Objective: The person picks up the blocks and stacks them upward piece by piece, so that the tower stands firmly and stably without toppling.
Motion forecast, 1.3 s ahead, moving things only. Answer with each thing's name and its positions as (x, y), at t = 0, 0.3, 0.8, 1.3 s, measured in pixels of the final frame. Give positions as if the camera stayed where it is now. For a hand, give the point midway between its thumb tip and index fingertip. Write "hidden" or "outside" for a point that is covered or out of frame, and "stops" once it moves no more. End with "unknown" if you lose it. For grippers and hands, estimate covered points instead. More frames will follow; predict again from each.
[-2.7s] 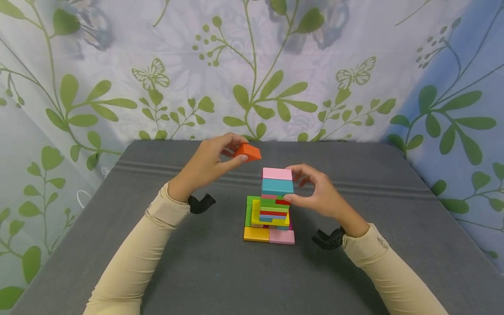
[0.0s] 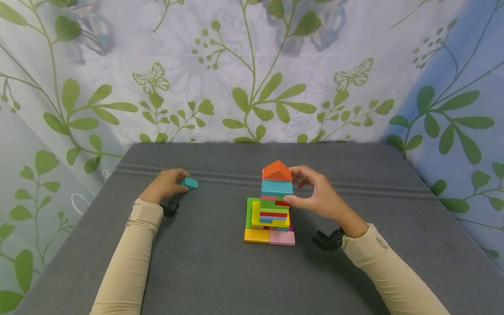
teal triangular block: (188, 183) (199, 178) (224, 166) (258, 184)
left hand: (190, 183) (203, 177) (226, 168) (260, 186)

